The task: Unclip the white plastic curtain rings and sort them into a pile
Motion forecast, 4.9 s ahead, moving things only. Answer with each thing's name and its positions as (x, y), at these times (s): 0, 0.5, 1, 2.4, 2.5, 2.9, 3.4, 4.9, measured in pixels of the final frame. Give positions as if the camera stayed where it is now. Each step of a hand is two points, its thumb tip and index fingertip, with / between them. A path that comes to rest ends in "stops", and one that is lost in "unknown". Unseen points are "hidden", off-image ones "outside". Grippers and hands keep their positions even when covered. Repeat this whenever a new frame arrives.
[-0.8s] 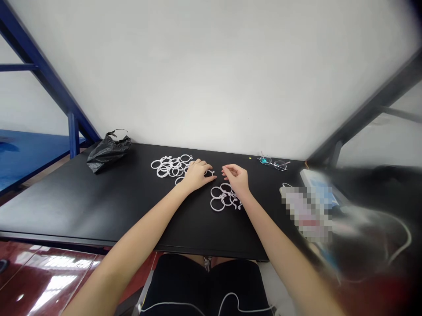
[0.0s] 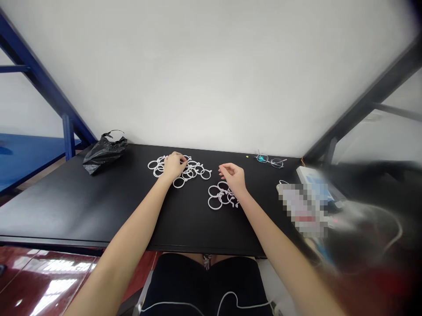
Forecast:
white plastic curtain ring: (183, 161) (213, 166) (212, 168) (207, 175) (207, 175) (207, 175) hidden hidden
white plastic curtain ring: (214, 190) (214, 190) (214, 190) (217, 179) (217, 177) (218, 171) (216, 170) (207, 174)
left hand: (186, 161)/(186, 163) (214, 171)/(214, 172) (215, 172)/(216, 167) (206, 171)/(207, 170) (204, 171)/(207, 170) (219, 176)/(219, 162) (217, 174)/(221, 158) (213, 177)/(205, 177)
right hand: (219, 166)/(220, 168) (218, 168)/(217, 166) (218, 169)/(218, 170) (219, 175)/(220, 173) (220, 173)/(221, 171) (216, 172)/(219, 170) (218, 170)/(218, 169) (210, 175)/(211, 175)

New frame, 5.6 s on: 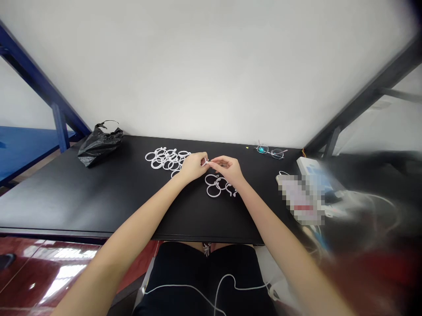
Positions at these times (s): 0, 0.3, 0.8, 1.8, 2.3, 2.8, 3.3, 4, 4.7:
white plastic curtain ring: (211, 180) (211, 180) (212, 176) (209, 163) (208, 163) (207, 163) (210, 162) (206, 163) (204, 162)
left hand: (208, 163)/(205, 165) (203, 158)/(199, 158) (205, 158)/(200, 156) (213, 155)/(213, 161) (210, 154)/(209, 164) (210, 154)/(209, 164) (216, 165)/(214, 161) (209, 165)/(211, 158) (206, 157)/(207, 157)
right hand: (209, 165)/(211, 164) (211, 176)/(209, 172) (212, 172)/(213, 172) (213, 161)/(214, 159) (213, 161)/(215, 163) (213, 161)/(215, 163) (215, 159)/(217, 160) (215, 161)/(216, 159) (211, 185)/(208, 178)

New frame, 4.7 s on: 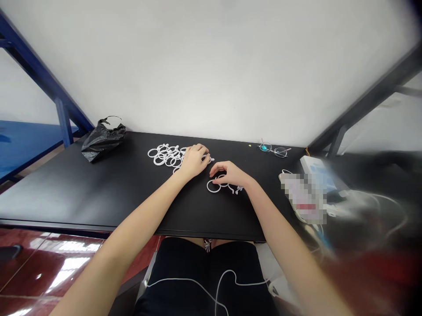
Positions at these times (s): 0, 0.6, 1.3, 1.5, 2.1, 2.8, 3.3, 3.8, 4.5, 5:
white plastic curtain ring: (214, 185) (216, 163) (211, 158) (213, 158) (215, 157) (213, 158) (208, 156) (207, 160) (207, 160) hidden
white plastic curtain ring: (223, 179) (223, 179) (223, 179) (223, 179) (223, 179) (223, 179) (223, 179) (223, 179) (214, 175) (217, 165)
left hand: (208, 155)/(209, 154) (223, 167)/(218, 161) (216, 155)/(214, 159) (216, 152)/(212, 161) (219, 153)/(214, 162) (221, 161)/(217, 157) (214, 155)/(212, 153) (205, 150)/(203, 150) (209, 152)/(206, 151) (220, 159)/(213, 167)
right hand: (212, 182)/(210, 175) (216, 159)/(220, 159) (217, 156)/(217, 156) (218, 155)/(217, 157) (219, 153)/(220, 155) (220, 153)/(221, 154) (221, 153)/(222, 154) (220, 175)/(217, 171) (215, 171)/(217, 169) (216, 158)/(221, 159)

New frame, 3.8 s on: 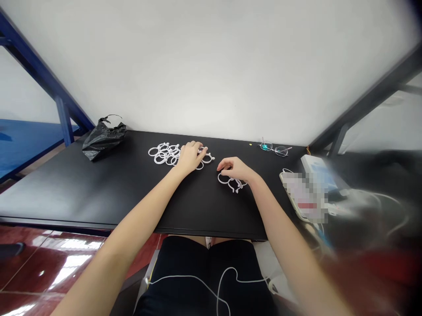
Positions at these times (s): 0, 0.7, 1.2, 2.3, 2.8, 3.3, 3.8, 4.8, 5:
white plastic curtain ring: (224, 177) (215, 173) (217, 163) (211, 158) stops
white plastic curtain ring: hidden hidden hidden (241, 180) (241, 180) (241, 180) (241, 180) (223, 170) (221, 164)
white plastic curtain ring: (233, 184) (233, 184) (233, 184) (233, 184) (233, 184) (233, 184) (233, 184) (220, 179) (221, 177)
left hand: (206, 149)/(204, 148) (210, 151)/(207, 150) (220, 157)/(214, 165) (213, 151)/(211, 159) (210, 150)/(212, 157) (209, 150)/(209, 156) (221, 163)/(222, 163) (216, 176)/(217, 174) (215, 174)/(221, 171)
right hand: (221, 173)/(218, 170) (216, 170)/(217, 168) (216, 157)/(222, 158) (214, 159)/(213, 157) (213, 160)/(210, 160) (215, 160)/(213, 157) (234, 150)/(232, 148) (224, 161)/(220, 161) (226, 161)/(222, 161)

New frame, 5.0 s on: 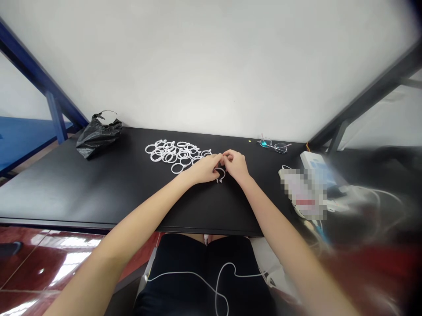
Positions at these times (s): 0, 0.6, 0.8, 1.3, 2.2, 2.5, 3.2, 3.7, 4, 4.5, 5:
white plastic curtain ring: (220, 162) (208, 150) (208, 152) (208, 151) (207, 152) (206, 155) (208, 157) hidden hidden hidden hidden
white plastic curtain ring: (220, 175) hidden hidden hidden hidden hidden hidden (227, 157) (225, 158) (226, 155) (222, 153)
left hand: (214, 172)/(220, 169) (210, 149)/(209, 144) (206, 152)/(207, 144) (204, 151)/(208, 144) (208, 141)/(209, 153) (207, 140)/(207, 155) (204, 147)/(202, 153) (214, 152)/(212, 156) (215, 154)/(214, 157) (215, 157)/(219, 154) (221, 151)/(220, 157)
right hand: (225, 158)/(221, 158) (224, 156)/(220, 155) (214, 161)/(212, 156) (210, 160)/(211, 157) (210, 156)/(211, 156) (208, 157)/(209, 159) (224, 163)/(218, 159) (227, 161)/(220, 155) (223, 161)/(220, 157) (222, 155)/(224, 153) (223, 148)/(226, 146)

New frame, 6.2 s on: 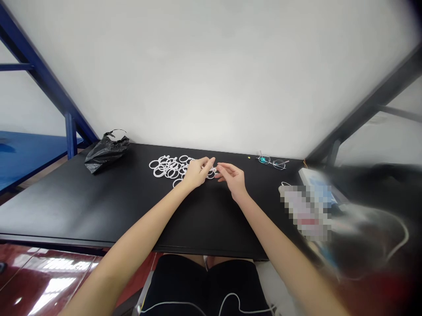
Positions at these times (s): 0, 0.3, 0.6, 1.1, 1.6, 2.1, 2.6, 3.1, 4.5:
pile of white curtain rings: (177, 168) (177, 168) (177, 168) (183, 167) (209, 174) (213, 177) (218, 177) stops
white plastic curtain ring: (178, 184) (178, 184) (178, 184) (179, 184) (187, 202) (186, 203) (183, 205) (181, 192) (207, 175)
white plastic curtain ring: hidden hidden hidden hidden hidden (192, 186) (190, 192) (191, 186) (211, 174)
white plastic curtain ring: hidden hidden hidden hidden hidden (201, 193) (201, 193) (210, 196) (216, 175)
left hand: (213, 159)/(211, 170) (204, 162)/(201, 166) (185, 151)/(186, 153) (185, 167)/(182, 156) (213, 178)/(211, 169) (196, 202)/(199, 182) (182, 205)/(191, 199) (185, 190)/(189, 182) (218, 173)/(217, 168)
right hand: (218, 166)/(217, 166) (225, 162)/(223, 165) (216, 169)/(216, 169) (181, 176)/(189, 160) (209, 181)/(209, 169) (214, 183)/(217, 173) (210, 185)/(212, 180) (211, 197)/(207, 194) (216, 172)/(220, 171)

